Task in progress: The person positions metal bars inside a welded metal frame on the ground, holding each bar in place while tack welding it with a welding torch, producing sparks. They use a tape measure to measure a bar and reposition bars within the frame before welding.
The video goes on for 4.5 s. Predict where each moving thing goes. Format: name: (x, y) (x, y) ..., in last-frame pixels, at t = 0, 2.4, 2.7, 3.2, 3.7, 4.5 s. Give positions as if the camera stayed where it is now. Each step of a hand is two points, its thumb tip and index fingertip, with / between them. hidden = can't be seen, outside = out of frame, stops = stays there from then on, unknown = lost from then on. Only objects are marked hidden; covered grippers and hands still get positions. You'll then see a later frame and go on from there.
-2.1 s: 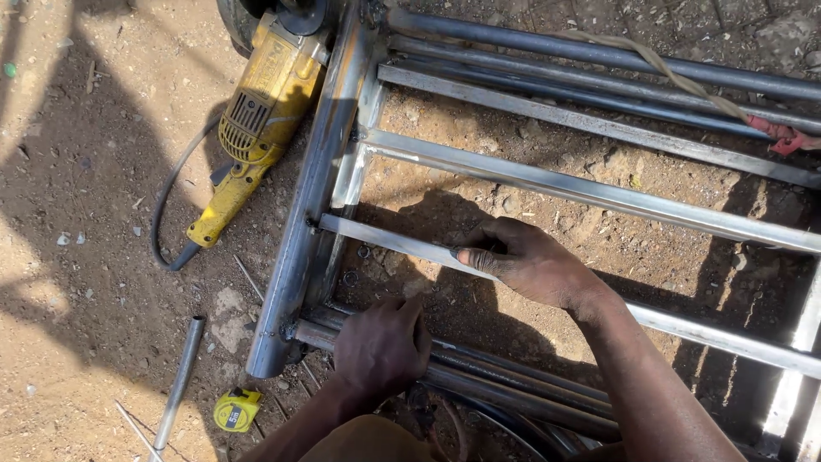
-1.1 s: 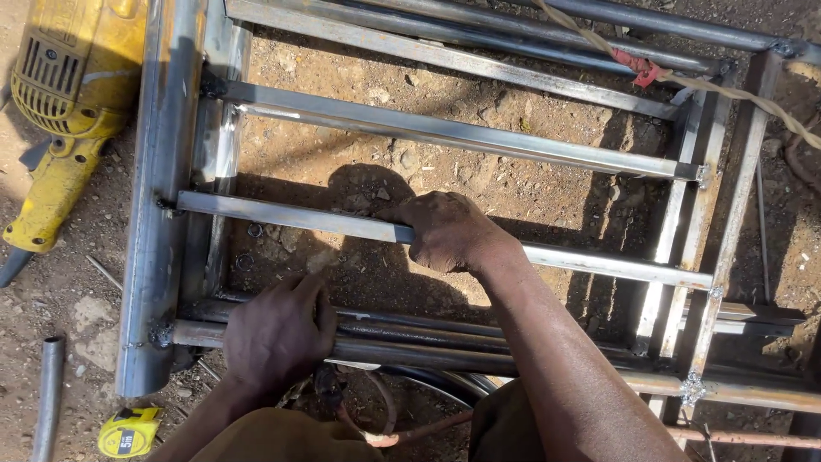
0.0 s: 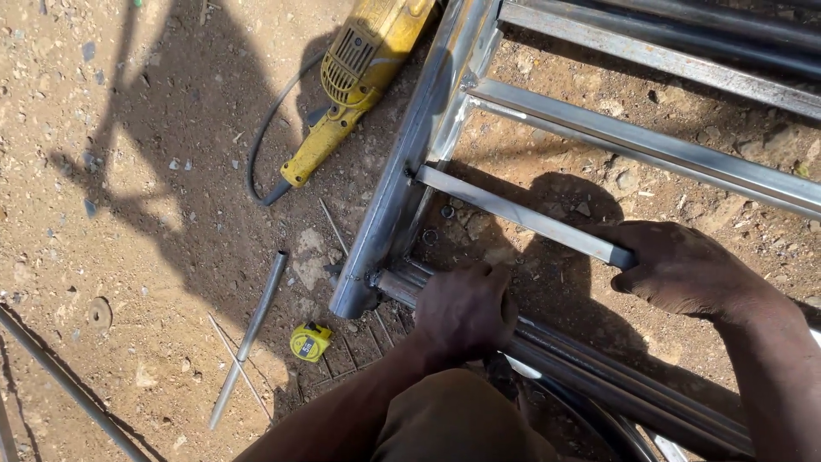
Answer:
square metal bar: (712, 71) (783, 98) (737, 115) (674, 104) (671, 148) (654, 141)
left hand: (513, 296)/(500, 285) (467, 347)/(474, 310) (511, 303)/(509, 270) (511, 305)/(503, 279) (516, 294)/(505, 280) (509, 308)/(494, 301)
right hand: (623, 285)/(587, 233) (688, 105)/(694, 70) (666, 116)/(681, 118) (688, 120)/(691, 137) (664, 168)/(683, 134) (654, 155)/(659, 136)

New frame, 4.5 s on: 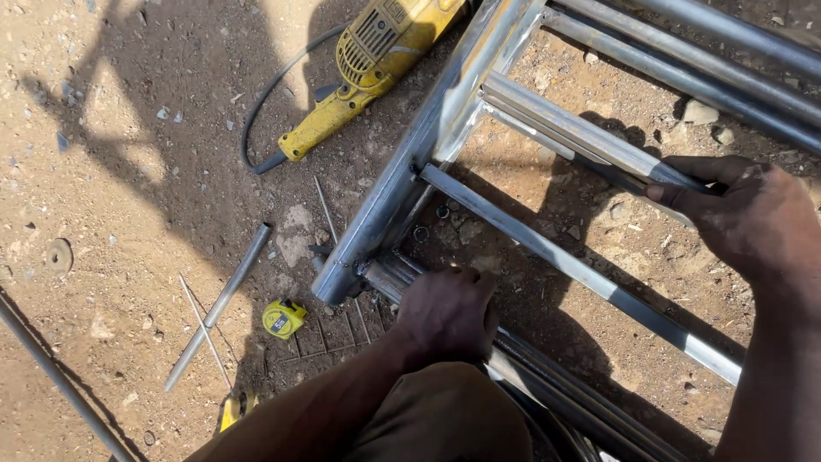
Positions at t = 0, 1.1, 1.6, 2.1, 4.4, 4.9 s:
square metal bar: (661, 176) (712, 243) (712, 243) (712, 243) (743, 200) (736, 201)
yellow tape measure: (283, 318) (283, 318) (331, 312) (428, 299) hidden (398, 279)

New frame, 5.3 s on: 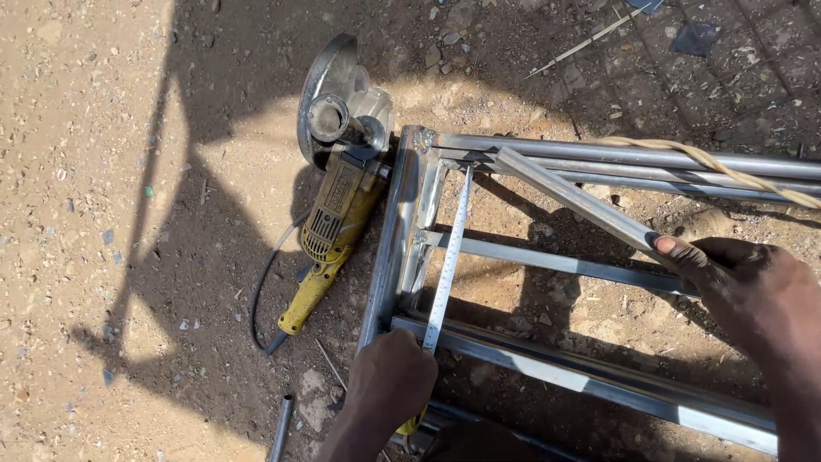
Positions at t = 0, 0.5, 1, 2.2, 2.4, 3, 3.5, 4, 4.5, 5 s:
square metal bar: (667, 248) (660, 249) (662, 258) (633, 279) (630, 276) (619, 267) stops
yellow tape measure: (410, 417) (419, 411) (422, 404) (391, 388) (395, 390) (399, 394) (399, 394) (402, 394) (404, 403) (405, 404)
left hand: (413, 361)/(417, 378) (422, 362)/(426, 381) (423, 352)/(426, 372) (394, 362)/(399, 368) (396, 362)/(403, 363) (395, 368)/(405, 371) (394, 364)/(405, 376) (401, 364)/(412, 377) (406, 358)/(415, 374) (406, 358)/(418, 375)
right hand: (664, 252)/(685, 258) (654, 254)/(701, 297) (647, 247)/(676, 294) (590, 282)/(602, 265) (584, 278)/(599, 264) (577, 264)/(595, 260) stops

